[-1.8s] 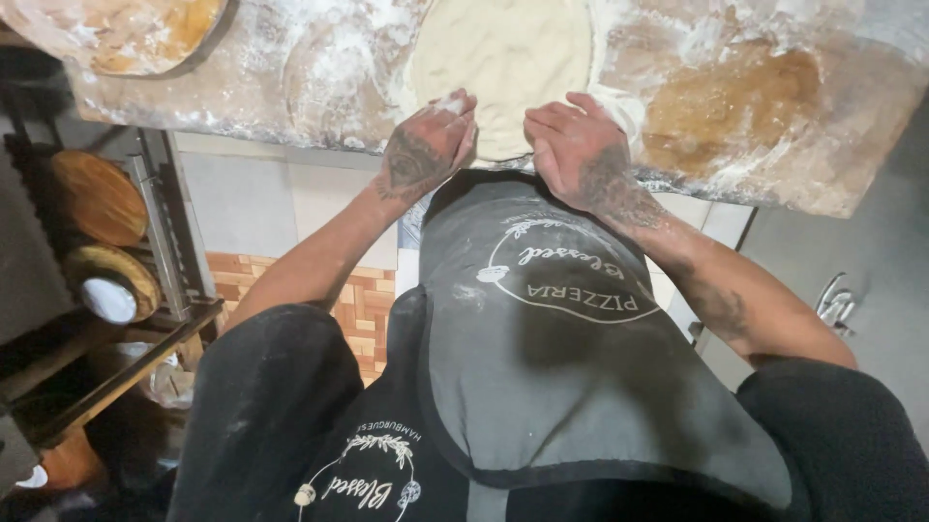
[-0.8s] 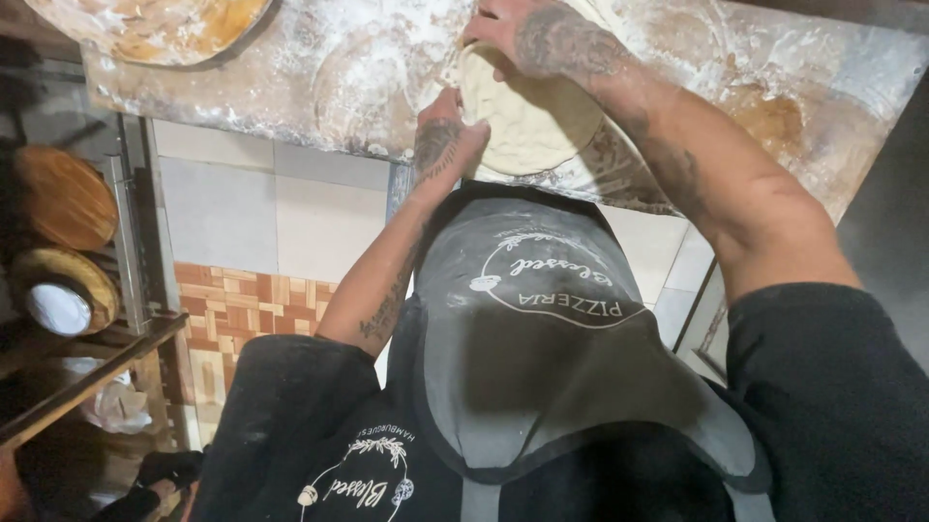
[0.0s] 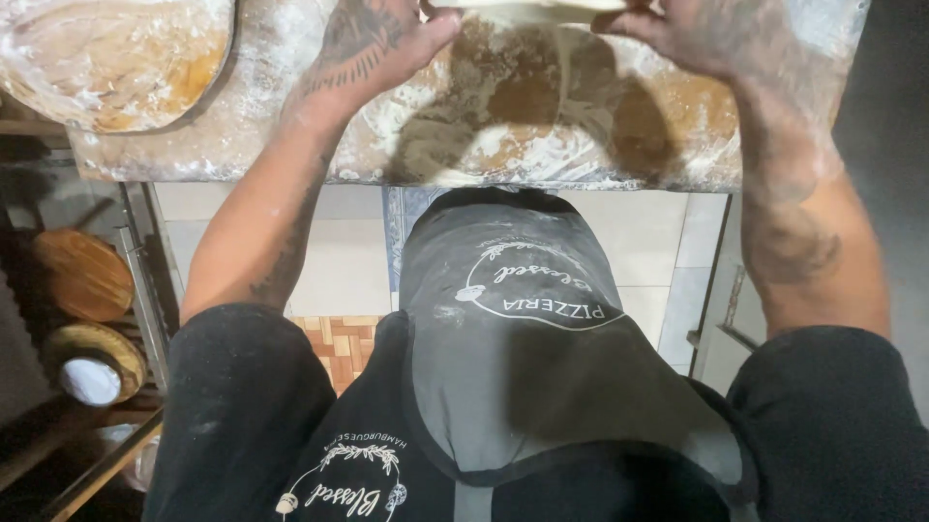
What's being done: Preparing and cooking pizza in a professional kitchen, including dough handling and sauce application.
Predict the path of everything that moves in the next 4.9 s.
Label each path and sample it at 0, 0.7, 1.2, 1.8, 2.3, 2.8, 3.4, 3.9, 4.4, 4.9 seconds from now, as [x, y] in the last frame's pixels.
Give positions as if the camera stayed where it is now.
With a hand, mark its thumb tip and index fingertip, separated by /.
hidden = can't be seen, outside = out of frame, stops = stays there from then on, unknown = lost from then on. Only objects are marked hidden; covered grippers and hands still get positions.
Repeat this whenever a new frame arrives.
round pizza dough: [525, 9] [522, 82] [522, 71] [532, 70] [532, 86] [525, 88] [515, 85] [517, 91] [517, 72] [512, 78]
left hand: [454, 38]/[459, 24] [494, 91]/[483, 46] [521, 58]/[515, 14] [566, 72]/[563, 48] [564, 166]/[564, 142] [501, 164]/[496, 147] [409, 95]/[424, 57] [411, 80]/[421, 48] [497, 70]/[481, 37] [535, 53]/[523, 22]

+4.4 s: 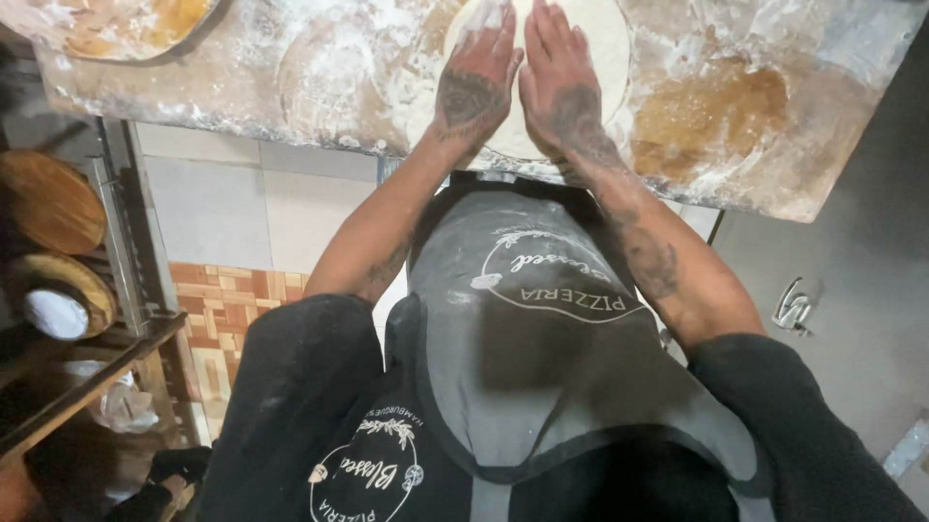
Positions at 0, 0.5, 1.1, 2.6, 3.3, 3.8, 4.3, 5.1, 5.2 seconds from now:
round pizza dough: [537, 65] [530, 71] [542, 77] [536, 92] [801, 108] [765, 108] [758, 115] [795, 132] [798, 126]
left hand: [516, 61]/[504, 21] [559, 48]/[551, 11] [574, 169]/[572, 146] [493, 70]/[491, 43] [694, 105]/[723, 108] [734, 93]/[745, 49] [829, 112]/[831, 71] [628, 161]/[611, 123] [484, 148]/[434, 131]
right hand: [540, 52]/[543, 10] [651, 105]/[643, 81] [631, 140]/[619, 121] [572, 57]/[587, 28] [790, 209]/[802, 187] [791, 106]/[813, 62] [860, 153]/[867, 124] [773, 174]/[754, 156] [791, 171]/[768, 153]

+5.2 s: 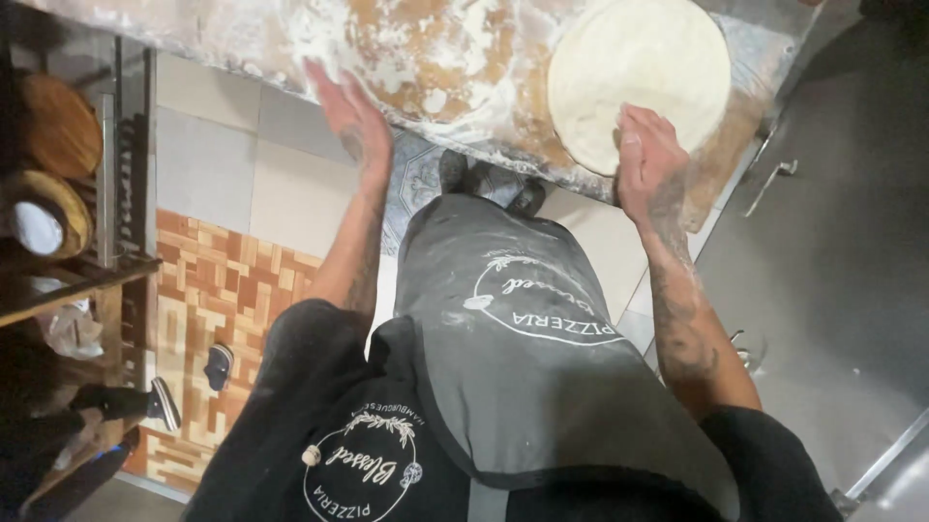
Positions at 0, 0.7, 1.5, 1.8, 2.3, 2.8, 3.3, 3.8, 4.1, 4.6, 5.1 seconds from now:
round pizza dough: [639, 84] [632, 93] [631, 120] [625, 96] [622, 90] [921, 150] [516, 106] [612, 72] [609, 79] [609, 74] [627, 59]
left hand: [352, 70]/[317, 51] [408, 4]/[422, 2] [396, 34]/[412, 16] [421, 55]/[419, 32] [461, 66]/[440, 41] [617, 90]/[616, 61] [551, 52]/[558, 52] [590, 135]/[608, 93] [585, 114]/[587, 73] [615, 55]/[615, 23] [669, 25]/[669, 1]
right hand: [629, 130]/[618, 115] [657, 129]/[693, 107] [685, 109]/[697, 115] [671, 79]/[675, 75] [694, 79]/[669, 53] outside [554, 272]/[544, 187] [623, 201]/[626, 157] [615, 99]/[638, 59] [705, 76]/[712, 44] unknown

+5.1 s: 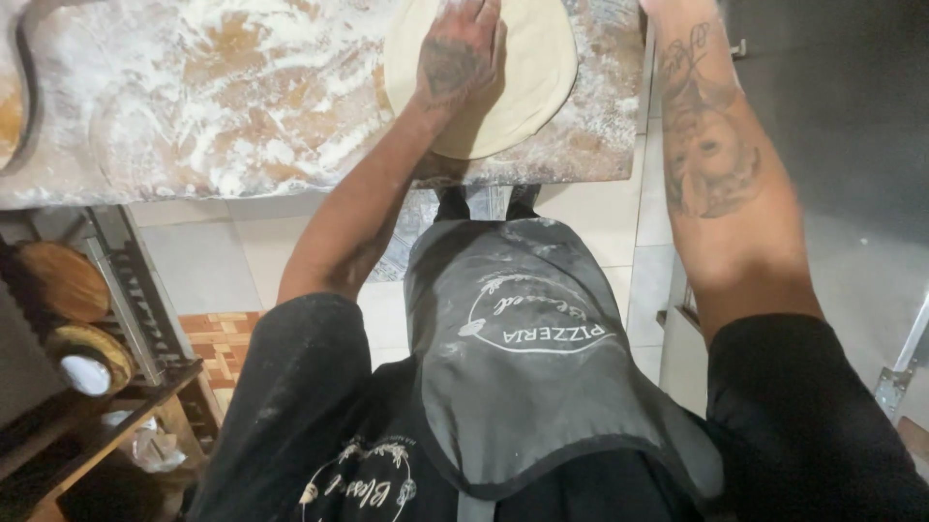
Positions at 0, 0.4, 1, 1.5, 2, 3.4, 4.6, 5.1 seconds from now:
round pizza dough: [480, 64] [491, 69] [483, 84] [480, 91] [478, 72] [483, 83] [469, 98] [475, 88]
left hand: [503, 17]/outside [554, 30]/[542, 11] [539, 148]/[541, 123] [479, 171]/[477, 155] [418, 92]/[404, 52] [530, 168]/[528, 139] [495, 78]/[494, 47] [411, 68]/[410, 63]

